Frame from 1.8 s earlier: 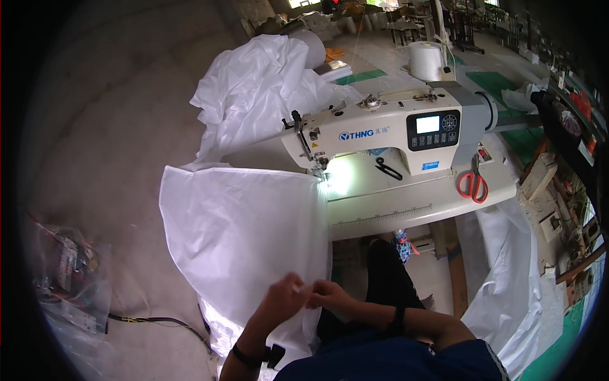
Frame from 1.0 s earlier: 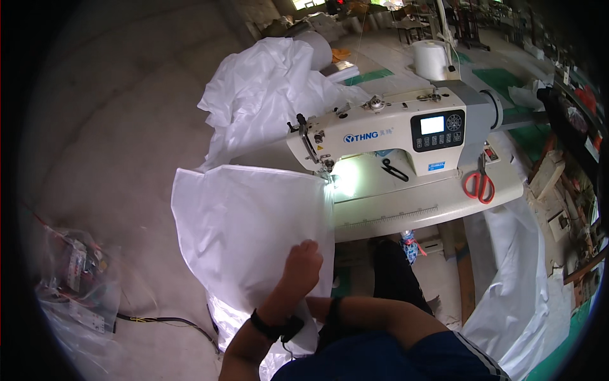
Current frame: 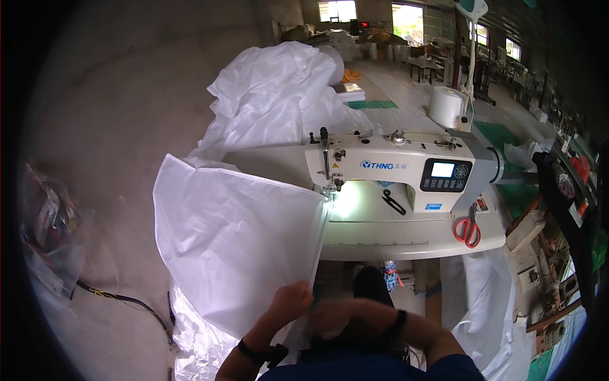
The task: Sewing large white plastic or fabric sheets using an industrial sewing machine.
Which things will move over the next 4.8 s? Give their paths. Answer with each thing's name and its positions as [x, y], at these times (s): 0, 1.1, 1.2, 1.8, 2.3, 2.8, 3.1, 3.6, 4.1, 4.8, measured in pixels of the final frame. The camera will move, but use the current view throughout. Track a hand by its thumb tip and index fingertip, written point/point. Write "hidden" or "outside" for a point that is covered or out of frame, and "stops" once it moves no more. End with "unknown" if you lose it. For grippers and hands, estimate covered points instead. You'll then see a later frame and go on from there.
large white plastic sheet: [238, 243] [238, 248] [238, 249] [240, 253] [243, 251] [246, 239] [249, 227] [245, 227] [244, 222] [237, 218]
left hand: [312, 291]/[306, 293] [328, 293]/[324, 294] [327, 292]/[323, 294] [322, 299]/[316, 300] [330, 287]/[326, 286] [280, 258]/[272, 250] [263, 243]/[257, 229] [267, 218]/[263, 207] [267, 287]/[259, 273] [189, 223]/[193, 214]
right hand: [316, 319]/[314, 316] [331, 228]/[338, 220] [332, 235]/[334, 229] [324, 259]/[332, 251] [330, 250]/[335, 235] [331, 235]/[334, 226] [329, 224]/[333, 219] [326, 240]/[324, 242] [287, 284]/[285, 288] [233, 320]/[236, 325]

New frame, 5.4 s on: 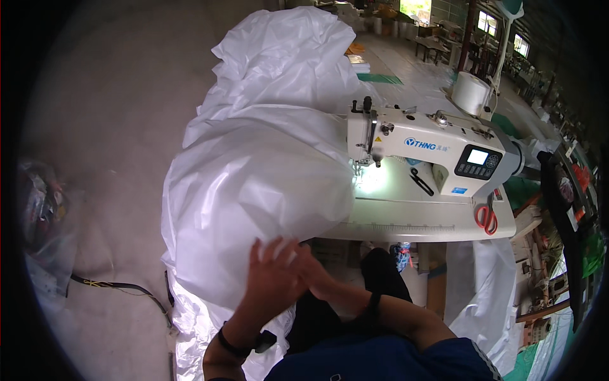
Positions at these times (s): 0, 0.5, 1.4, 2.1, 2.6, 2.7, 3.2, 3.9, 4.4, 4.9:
large white plastic sheet: [252, 210] [253, 215] [250, 226] [256, 231] [263, 227] [269, 230] [254, 236] [251, 206] [257, 209] [263, 203]
left hand: [306, 275]/[300, 249] [290, 281]/[282, 272] [256, 271]/[264, 265] [219, 190]/[226, 183] [220, 178]/[225, 170] [231, 187]/[237, 172] [298, 264]/[293, 249] [162, 232]/[162, 227] [161, 253]/[158, 250] [271, 219]/[262, 206]
right hand: [298, 267]/[287, 258] [260, 318]/[250, 309] [285, 355]/[275, 347] [299, 260]/[309, 268] [353, 200]/[351, 201] [343, 249]/[341, 254] [327, 338]/[321, 343] [239, 328]/[238, 327] [320, 281]/[314, 280] [322, 276]/[318, 282]

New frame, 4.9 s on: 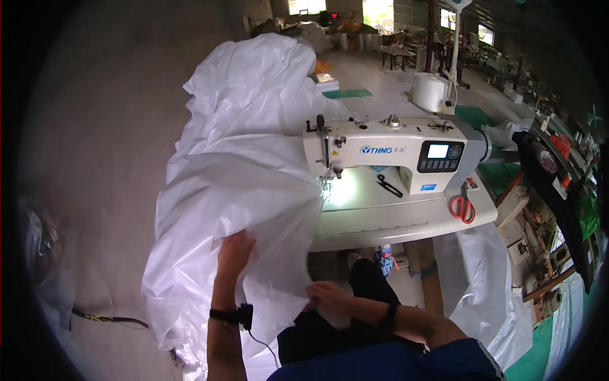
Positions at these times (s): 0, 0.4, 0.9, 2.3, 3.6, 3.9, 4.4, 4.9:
large white plastic sheet: [243, 229] [252, 241] [254, 235] [244, 267] [251, 259] [247, 267] stops
left hand: [252, 242]/[243, 232] [249, 233]/[242, 223] [239, 238]/[235, 227] [240, 295]/[237, 288] [284, 308]/[281, 307] [324, 325]/[323, 326] [317, 321]/[318, 321] [315, 304]/[308, 301]
right hand: [307, 290]/[304, 297] [335, 320]/[326, 310] [327, 346]/[311, 344] [296, 308]/[293, 309] [246, 294]/[246, 286] [331, 333]/[334, 325] [322, 349]/[319, 346] [311, 356]/[311, 350]

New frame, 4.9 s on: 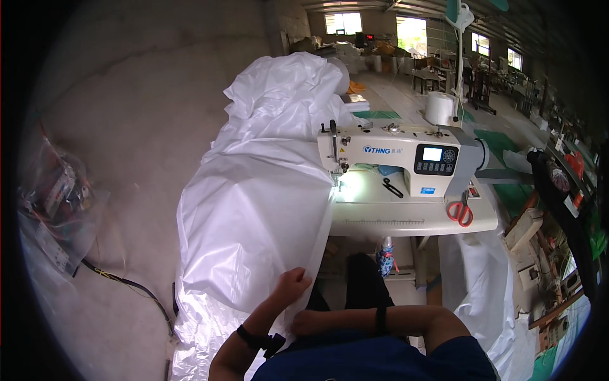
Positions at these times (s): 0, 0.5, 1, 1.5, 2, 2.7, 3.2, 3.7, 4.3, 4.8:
large white plastic sheet: [255, 238] [256, 229] [260, 228] [260, 220] [263, 215] [264, 215] [269, 204] [268, 187] [258, 196] [255, 213]
left hand: [310, 280]/[305, 277] [300, 289]/[295, 278] [325, 303]/[319, 304] [319, 285]/[312, 290] [327, 264]/[323, 267] [269, 221]/[263, 209] [274, 200]/[270, 190] [262, 205]/[260, 194] [252, 203]/[251, 192] [247, 218]/[242, 206]
right hand: [299, 333]/[300, 328] [263, 338]/[259, 336] [344, 203]/[349, 204] [332, 229]/[338, 215] [332, 236]/[340, 221] [335, 216]/[339, 204] [333, 221]/[331, 228] [264, 245]/[263, 244] [249, 228]/[248, 222] [280, 258]/[276, 260]

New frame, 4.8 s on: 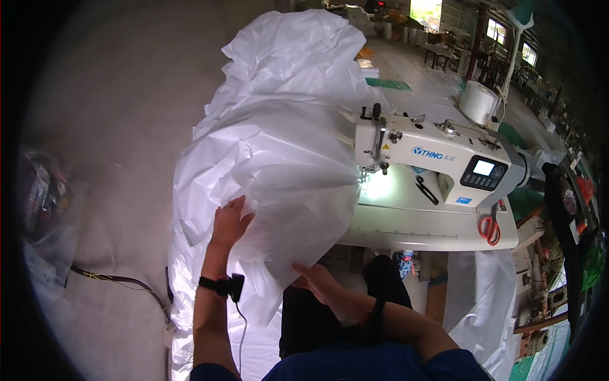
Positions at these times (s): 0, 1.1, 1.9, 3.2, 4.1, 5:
large white plastic sheet: [262, 210] [282, 219] [290, 215] [281, 211] [313, 166] [271, 176]
left hand: [252, 214]/[244, 198] [259, 217]/[256, 211] [359, 287]/[354, 285] [253, 205]/[241, 204] [356, 239]/[358, 219] [332, 221]/[324, 212]
right hand: [294, 268]/[288, 266] [353, 312]/[338, 314] [362, 269]/[356, 272] [362, 263]/[357, 262] [346, 263]/[345, 252] [333, 273]/[337, 260]

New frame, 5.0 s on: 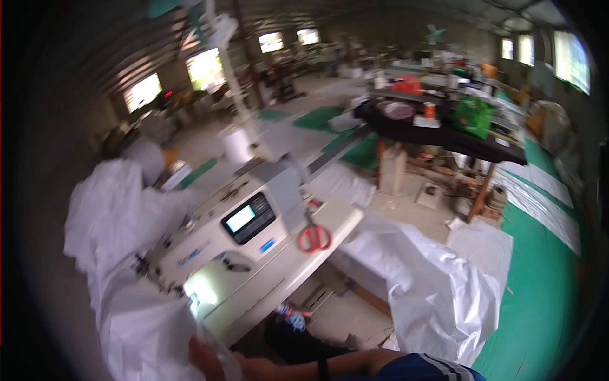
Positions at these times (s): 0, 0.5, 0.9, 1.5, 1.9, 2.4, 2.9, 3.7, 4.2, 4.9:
large white plastic sheet: [147, 333] [176, 360] [172, 358] [173, 358] [177, 363] [181, 368] [176, 356] [170, 342] [168, 352] [161, 336]
left hand: [212, 333]/[202, 330] [220, 333]/[213, 326] [224, 335]/[220, 332] [230, 330]/[233, 330] [230, 330]/[234, 333] [226, 340]/[219, 337] [181, 353]/[169, 346] [166, 325]/[157, 318] [170, 326]/[162, 322] [176, 357]/[171, 351]
right hand: [247, 366]/[242, 355] [256, 363]/[249, 347] [258, 360]/[248, 341] [260, 363]/[248, 348] [241, 329]/[241, 320] [235, 320]/[231, 305] [233, 327]/[226, 310] [219, 307]/[216, 294] [224, 306]/[222, 295] [186, 352]/[188, 351]

